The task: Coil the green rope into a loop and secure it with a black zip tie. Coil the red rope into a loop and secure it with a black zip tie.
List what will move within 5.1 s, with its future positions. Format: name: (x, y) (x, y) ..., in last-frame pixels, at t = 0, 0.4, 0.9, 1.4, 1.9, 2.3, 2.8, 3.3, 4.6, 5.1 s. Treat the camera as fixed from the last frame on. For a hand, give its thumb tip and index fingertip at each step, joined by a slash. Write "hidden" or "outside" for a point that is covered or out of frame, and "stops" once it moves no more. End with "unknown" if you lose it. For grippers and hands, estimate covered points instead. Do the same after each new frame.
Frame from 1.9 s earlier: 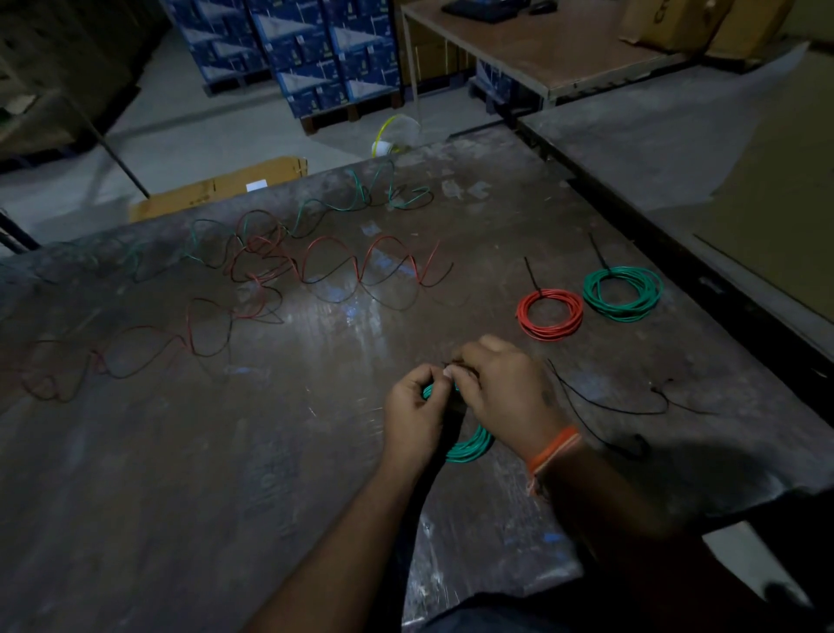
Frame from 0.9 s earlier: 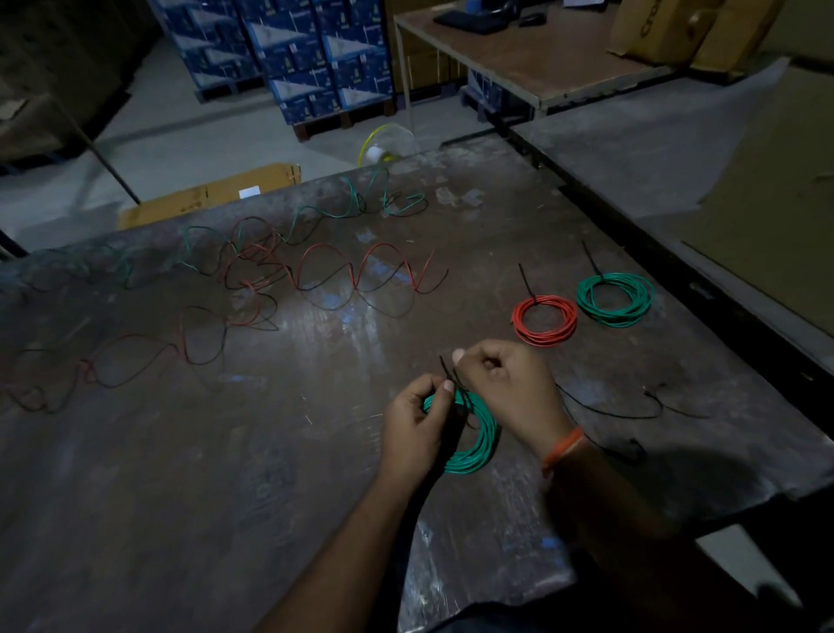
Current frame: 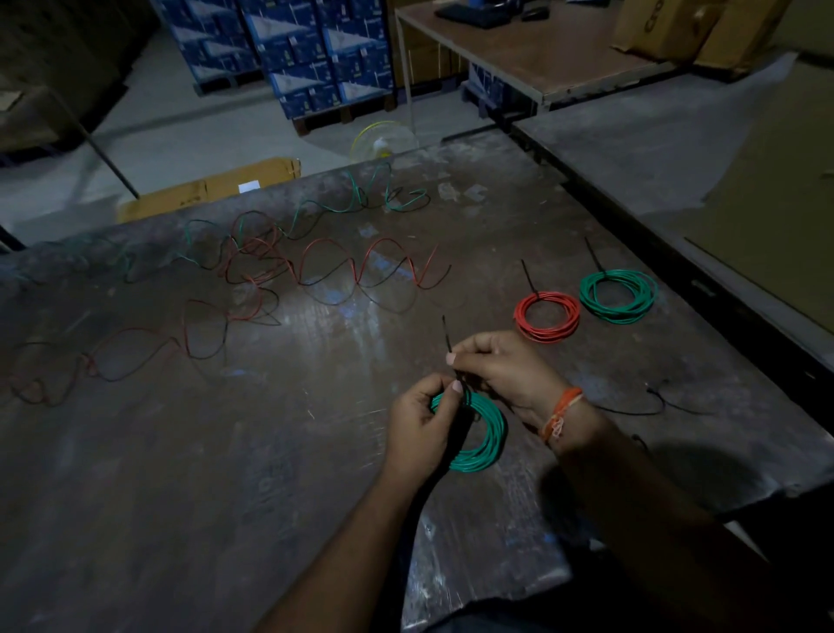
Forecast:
green rope coil: (470, 432) (470, 430) (468, 428) (471, 425) (474, 421) (475, 353) (493, 335) (469, 319) (488, 337) (488, 337)
black zip tie: (451, 352) (463, 336) (461, 341) (467, 336) (457, 345) (452, 301) (469, 284) (466, 272) (466, 283) (466, 283)
long red rope: (254, 281) (254, 281) (254, 281) (254, 281) (254, 281) (254, 281) (254, 281) (254, 281) (203, 336) (200, 501)
left hand: (457, 383)/(463, 402) (458, 377)/(461, 396) (458, 376)/(464, 389) (465, 376)/(468, 389) (460, 376)/(475, 382) (460, 307)/(474, 316) (474, 315)/(467, 313) (423, 310)/(421, 302) (165, 367)/(160, 355) outside/(178, 611)
right hand: (447, 361)/(449, 362) (458, 329)/(465, 338) (459, 336)/(467, 341) (469, 313)/(475, 317) (460, 312)/(463, 318) (495, 351)/(502, 329) (508, 326)/(516, 314) (453, 311)/(458, 296) (233, 373)/(211, 385) (268, 631)/outside

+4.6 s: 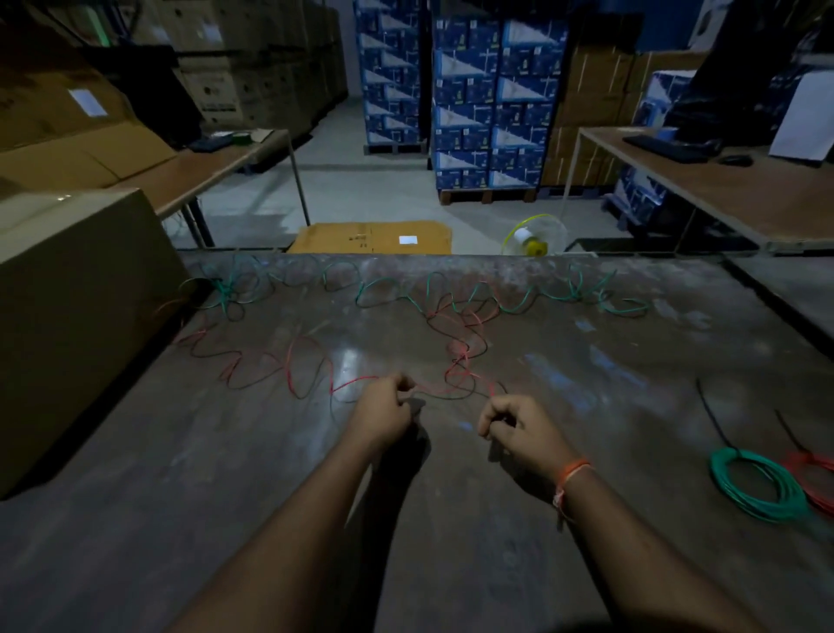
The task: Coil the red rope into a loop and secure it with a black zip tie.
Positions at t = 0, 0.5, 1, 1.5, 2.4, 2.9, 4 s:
long red rope: (437, 378) (494, 586) outside outside outside outside outside
left hand: (419, 400)/(410, 386) outside outside/(359, 622) (296, 596)/(291, 588) outside outside outside
right hand: (497, 431)/(483, 438) outside outside outside outside outside outside

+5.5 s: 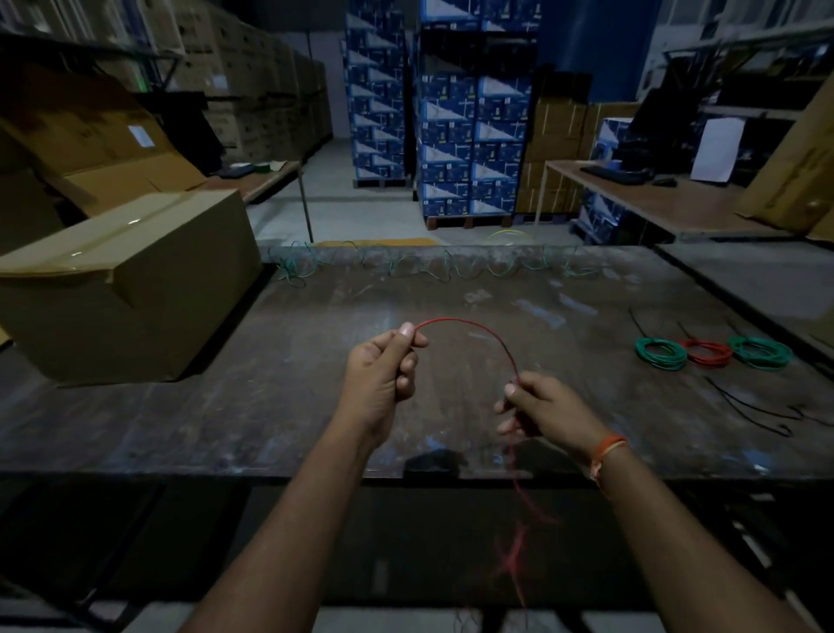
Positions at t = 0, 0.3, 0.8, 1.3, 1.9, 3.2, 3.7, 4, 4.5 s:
long red rope: (489, 332) (496, 325) (511, 380) (606, 376) (583, 388) (452, 434) (389, 413) (398, 449) (429, 440)
left hand: (410, 328)/(424, 345) (438, 311)/(451, 332) (462, 300)/(485, 305) (574, 345)/(587, 366) (565, 371)/(595, 386) (427, 415)/(431, 433) (351, 393)/(357, 390) (371, 395)/(384, 398) (421, 415)/(435, 435)
right hand: (508, 387)/(506, 404) (527, 362)/(521, 365) (531, 475)/(537, 480) (646, 366)/(655, 367) (591, 370)/(595, 366) (464, 397)/(460, 404) (474, 495)/(476, 493) (449, 465)/(449, 467) (431, 411)/(430, 404)

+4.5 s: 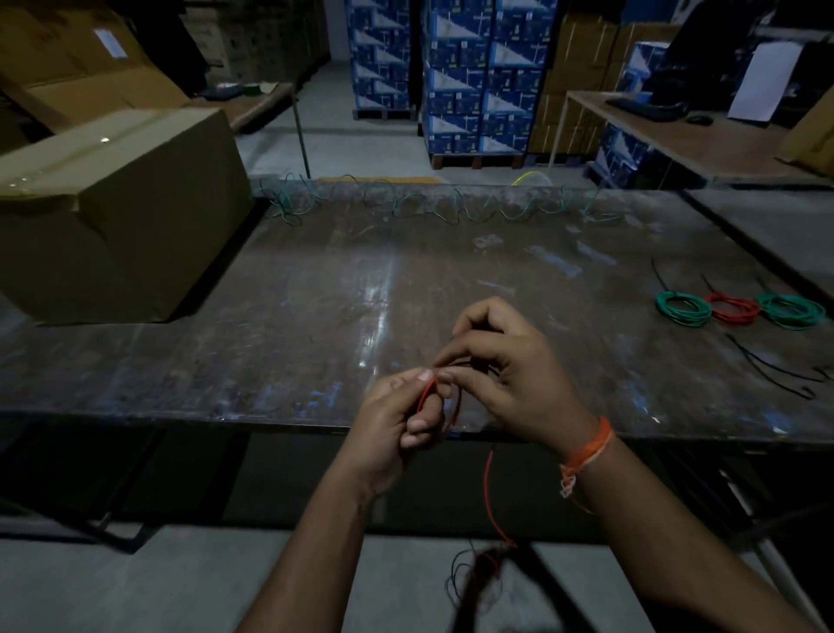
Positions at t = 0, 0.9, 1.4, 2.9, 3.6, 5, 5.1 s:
long red rope: (440, 398) (447, 411) (385, 380) (456, 401) (508, 401) (560, 422) (555, 417)
left hand: (432, 371)/(447, 394) (426, 382)/(432, 398) (358, 367)/(354, 364) (446, 381)/(458, 402) (480, 383)/(497, 395) (564, 411)/(582, 437) (547, 403)/(568, 429)
right hand: (444, 368)/(443, 360) (457, 384)/(458, 410) (464, 451)/(463, 450) (470, 366)/(468, 402) (571, 456)/(569, 451) (617, 444)/(619, 462) (599, 443)/(603, 462)

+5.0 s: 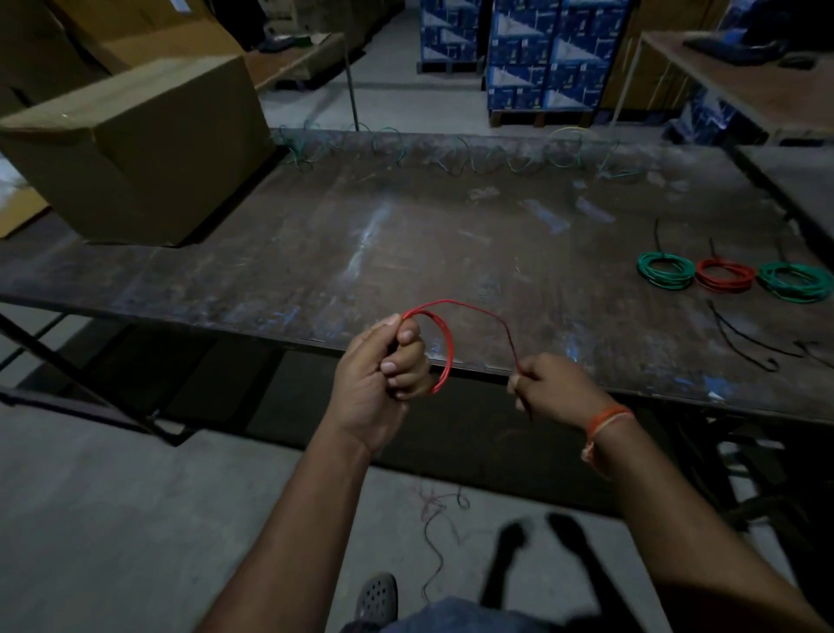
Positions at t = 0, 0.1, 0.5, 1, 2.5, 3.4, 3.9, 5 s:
long red rope: (434, 342) (428, 336) (410, 326) (353, 292) (402, 317) (402, 328) (401, 332) (368, 309)
left hand: (400, 317)/(404, 339) (389, 311)/(394, 331) (379, 298)/(382, 313) (318, 269)/(322, 273) (387, 294)/(386, 312) (391, 300)/(386, 316) (376, 304)/(367, 313) (368, 291)/(368, 319)
right hand: (517, 380)/(515, 396) (493, 375)/(494, 392) (451, 358)/(448, 356) (453, 374)/(450, 368) (417, 286)/(425, 319) (419, 294)/(422, 320) (425, 329)/(422, 342) (379, 299)/(375, 286)

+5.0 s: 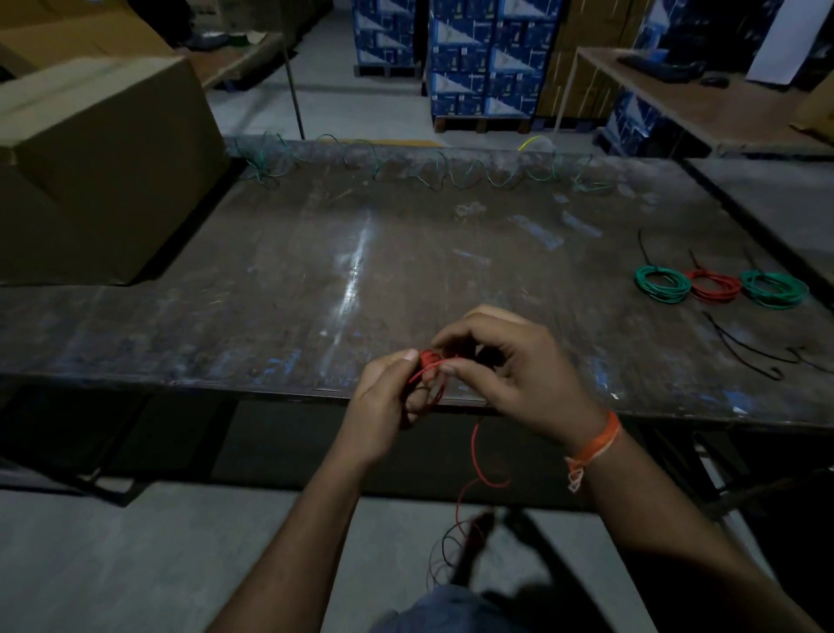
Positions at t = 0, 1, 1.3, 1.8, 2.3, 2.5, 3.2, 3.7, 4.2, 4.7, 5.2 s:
long red rope: (430, 371) (394, 415) (438, 421) (444, 430) (535, 541) (560, 552) (544, 562) (501, 463) (497, 428) (464, 414) (400, 403)
left hand: (424, 348)/(430, 381) (382, 368)/(388, 409) (415, 378)/(407, 406) (397, 406)/(399, 423) (508, 487)/(532, 524) (539, 519)/(563, 565) (512, 525)/(523, 573) (488, 430)/(508, 476) (471, 388)/(470, 427) (416, 374)/(422, 402) (358, 377)/(365, 390)
right hand: (444, 358)/(439, 344) (414, 371)/(428, 409) (452, 370)/(441, 411) (574, 524)/(574, 522) (580, 573)/(563, 556) (590, 532)/(583, 522) (540, 480)/(575, 553) (531, 391)/(499, 446) (525, 357)/(501, 423) (506, 407)/(492, 432) (509, 484)/(500, 482)

